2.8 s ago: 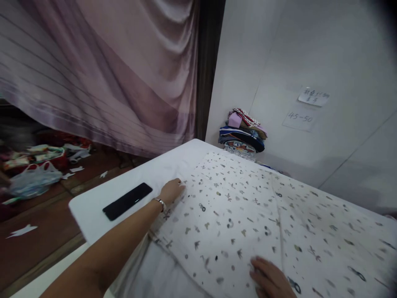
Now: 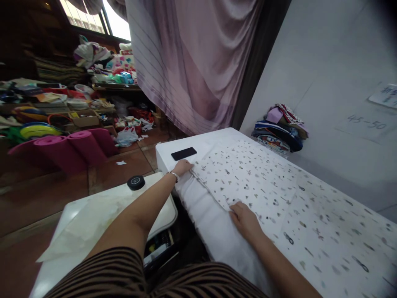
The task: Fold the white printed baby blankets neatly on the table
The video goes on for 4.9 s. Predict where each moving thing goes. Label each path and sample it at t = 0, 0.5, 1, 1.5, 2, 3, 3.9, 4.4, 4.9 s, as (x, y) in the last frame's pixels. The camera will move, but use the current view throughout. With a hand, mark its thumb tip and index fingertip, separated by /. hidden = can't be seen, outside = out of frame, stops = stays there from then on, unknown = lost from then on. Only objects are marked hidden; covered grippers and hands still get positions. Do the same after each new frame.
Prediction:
white printed baby blanket: (299, 200) (299, 200) (299, 201) (293, 199) (292, 201) (288, 196) (298, 204) stops
left hand: (193, 165)/(190, 167) (193, 168)/(189, 169) (192, 165)/(188, 165) (184, 166)/(184, 168) (177, 159)/(177, 161) (166, 148)/(166, 149) (190, 168)/(188, 168) (196, 175)/(198, 176) (195, 174)/(195, 177)
right hand: (232, 212)/(229, 213) (234, 212)/(232, 218) (233, 223)/(229, 217) (234, 221)/(229, 217) (234, 221)/(229, 217) (234, 222)/(228, 216) (234, 218)/(229, 218) (227, 214)/(225, 213) (228, 211)/(224, 212)

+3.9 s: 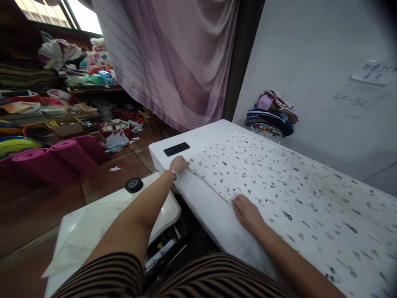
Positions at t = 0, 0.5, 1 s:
left hand: (187, 164)/(185, 164) (194, 170)/(196, 171) (192, 169)/(193, 172)
right hand: (235, 205)/(230, 206) (228, 202)/(226, 202) (229, 199)/(226, 201)

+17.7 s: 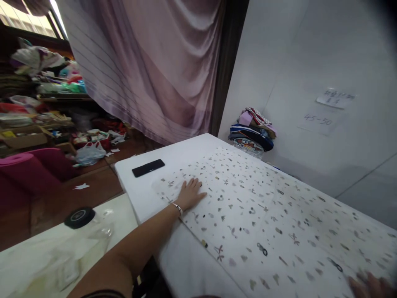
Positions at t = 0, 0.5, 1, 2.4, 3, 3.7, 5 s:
white printed baby blanket: (270, 209) (267, 205) (268, 209) (268, 215) (270, 225) (266, 220) (259, 212)
left hand: (205, 193)/(202, 183) (188, 187)/(185, 179) (154, 191)/(158, 189) (158, 194)/(162, 196) (205, 237)/(208, 236) (210, 229)/(209, 229) unknown

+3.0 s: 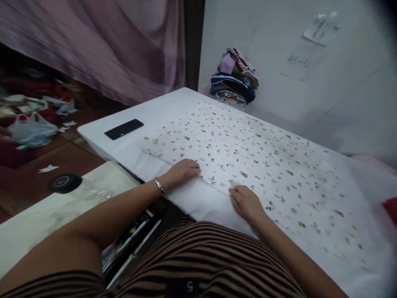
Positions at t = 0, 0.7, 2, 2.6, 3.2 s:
white printed baby blanket: (249, 155) (246, 153) (241, 150) (244, 151) (242, 154)
right hand: (233, 196)/(229, 191) (244, 196)/(239, 192) (258, 198)/(250, 193) (263, 206)/(252, 198) (260, 208)/(249, 201)

